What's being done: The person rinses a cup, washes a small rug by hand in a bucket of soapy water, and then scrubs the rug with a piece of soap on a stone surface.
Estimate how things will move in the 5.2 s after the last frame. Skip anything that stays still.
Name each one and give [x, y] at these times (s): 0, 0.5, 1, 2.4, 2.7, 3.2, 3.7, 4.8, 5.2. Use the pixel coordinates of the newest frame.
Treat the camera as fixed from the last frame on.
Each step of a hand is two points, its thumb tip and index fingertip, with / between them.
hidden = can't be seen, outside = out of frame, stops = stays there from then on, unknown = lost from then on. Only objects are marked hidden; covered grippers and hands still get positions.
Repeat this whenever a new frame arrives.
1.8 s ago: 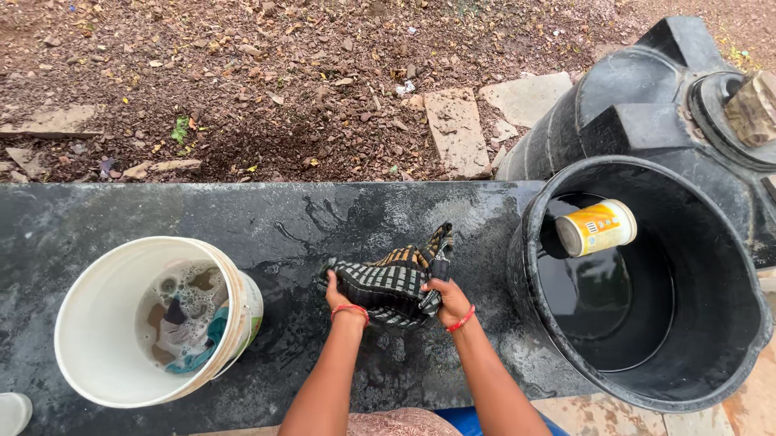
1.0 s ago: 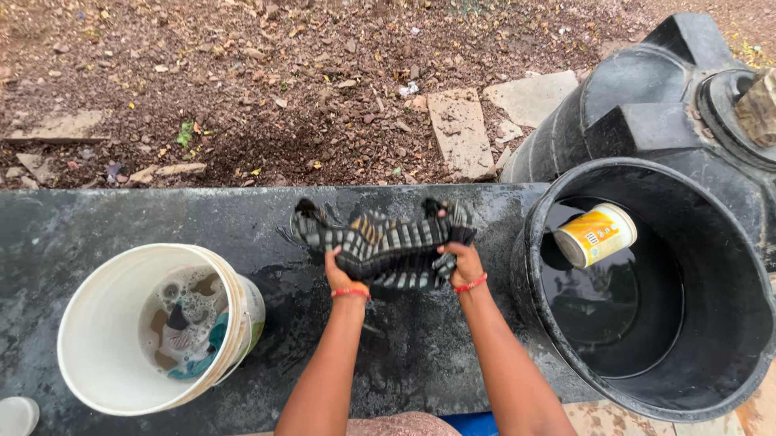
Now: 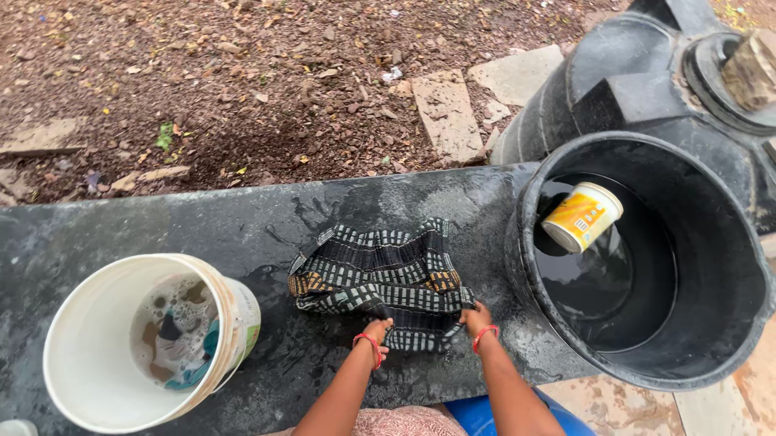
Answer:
black patterned rug with orange stripe: [386, 286] [387, 286] [389, 296] [387, 288] [392, 287] [396, 281] [400, 284] [420, 285] [420, 284]
left hand: [394, 318]/[383, 321] [402, 320]/[397, 331] [409, 318]/[401, 304] [429, 321]/[414, 286] [431, 320]/[416, 288] [415, 301]/[410, 289] [340, 302]/[341, 299] [350, 302]/[341, 285] [331, 320]/[317, 315]
right hand: [459, 309]/[469, 294] [482, 325]/[470, 305] [487, 331]/[485, 311] [472, 253]/[469, 245] [481, 273]/[472, 251] [457, 307]/[461, 277] [373, 329]/[366, 316] [360, 313]/[373, 302] [357, 326]/[361, 319]

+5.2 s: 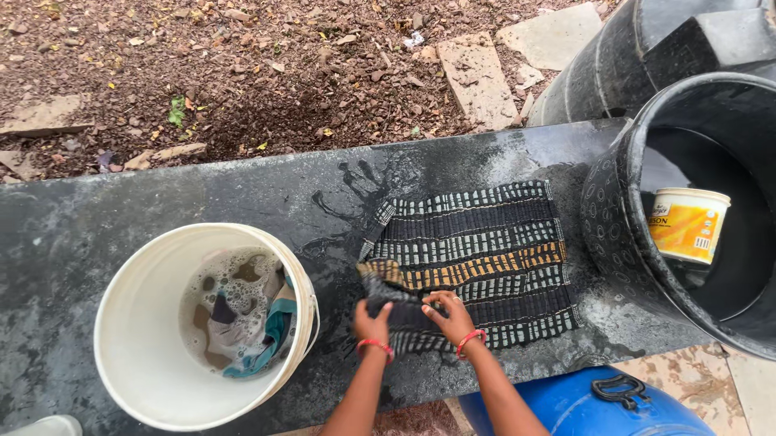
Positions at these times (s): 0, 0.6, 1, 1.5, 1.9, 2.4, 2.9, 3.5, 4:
black patterned rug with orange stripe: [473, 266] [469, 275] [468, 286] stops
left hand: [390, 305]/[373, 300] [382, 311]/[369, 285] [397, 285]/[384, 252] [408, 322]/[400, 263] [398, 323]/[385, 260] [400, 339]/[376, 304] [429, 373]/[409, 345] [428, 378]/[407, 340] [429, 396]/[400, 361]
right hand: [424, 310]/[426, 303] [406, 313]/[419, 270] [421, 332]/[414, 274] [429, 336]/[413, 274] [444, 323]/[462, 271] [426, 349]/[436, 308] [439, 375]/[444, 350] [451, 377]/[457, 351] [437, 389]/[433, 367]

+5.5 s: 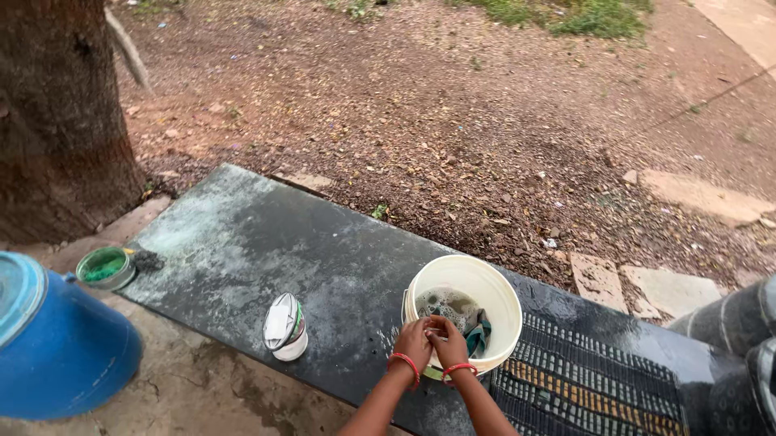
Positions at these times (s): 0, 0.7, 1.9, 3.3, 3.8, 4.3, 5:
white soap bar: [278, 321] [278, 321] [278, 321] [396, 262] [479, 275] [517, 267] [507, 250]
scrub brush with green bristles: [286, 322] [286, 322] [316, 308] [392, 284] [461, 281] [487, 280] [481, 258]
left hand: [429, 336]/[428, 317] [420, 331]/[412, 307] [330, 320]/[301, 307] [390, 287]/[384, 285] [443, 281]/[433, 283] [460, 279]/[448, 286] [460, 274]/[454, 265]
right hand: [428, 333]/[431, 318] [417, 319]/[415, 304] [333, 315]/[342, 295] [405, 297]/[417, 271] [467, 298]/[475, 295] [495, 287]/[502, 287] [494, 281]/[498, 273]

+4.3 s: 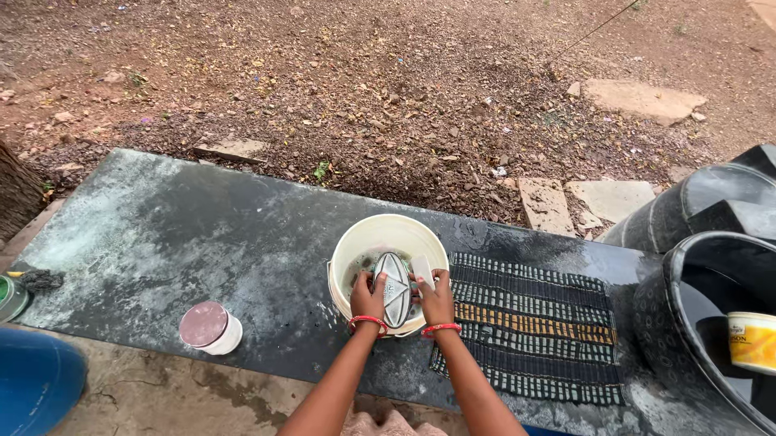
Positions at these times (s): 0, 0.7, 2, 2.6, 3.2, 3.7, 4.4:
white soap bar: [422, 271] [423, 253] [421, 254] [412, 253] [403, 253] [407, 251] [412, 250]
scrub brush with green bristles: [393, 288] [400, 264] [404, 267] hidden hidden hidden hidden
left hand: [384, 273]/[375, 281] [392, 262]/[384, 254] [402, 291]/[410, 267] [384, 294]/[372, 272] [390, 294]/[377, 285] [398, 280]/[382, 277] [388, 282]/[388, 286]
right hand: [421, 277]/[428, 275] [424, 267]/[429, 257] [410, 265]/[426, 250] [414, 284]/[420, 272] [398, 258]/[403, 257] [397, 264]/[404, 268] [407, 260]/[396, 254]

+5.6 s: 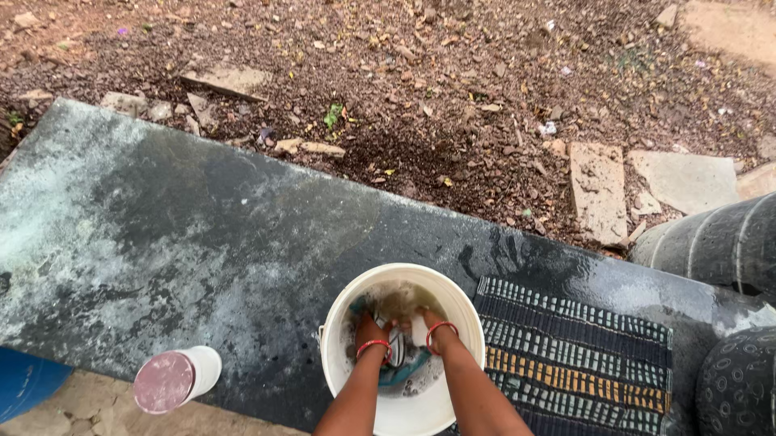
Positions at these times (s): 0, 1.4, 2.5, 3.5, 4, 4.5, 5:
white soap bar: [418, 328] hidden [405, 369] [413, 352] [407, 347] [437, 360] [475, 381]
scrub brush with green bristles: [395, 346] hidden hidden hidden hidden [344, 351] [344, 351]
left hand: [395, 321]/[368, 308] [400, 333]/[405, 337] [393, 315]/[394, 331] [398, 301]/[405, 307] [395, 306]/[403, 311] [427, 314]/[432, 323] [462, 336]/[467, 335]
right hand: [410, 301]/[412, 311] [409, 334]/[407, 337] [403, 342]/[403, 325] [406, 321]/[398, 313] [412, 320]/[401, 314] [440, 339]/[429, 315] [466, 358]/[460, 330]

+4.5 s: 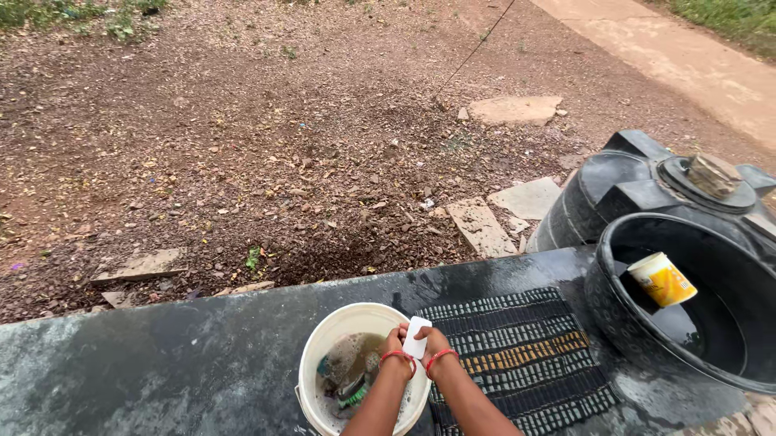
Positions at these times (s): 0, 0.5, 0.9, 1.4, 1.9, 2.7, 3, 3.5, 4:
white soap bar: [416, 337] [448, 337] [492, 337] [492, 342] [469, 339] [463, 335] [468, 345] stops
left hand: [399, 322]/[405, 325] [430, 324]/[434, 322] [468, 331]/[465, 324] [470, 337]/[474, 337] [457, 340]/[456, 338] [462, 337]/[465, 340] [472, 322]/[485, 335] [528, 303]/[539, 319] [585, 314]/[580, 315]
right hand: [416, 333]/[400, 322] [441, 337]/[428, 321] [477, 334]/[468, 329] [478, 340]/[470, 338] [465, 355]/[457, 341] [472, 341]/[461, 346] [494, 325]/[470, 330] [538, 303]/[520, 308] [593, 304]/[575, 298]

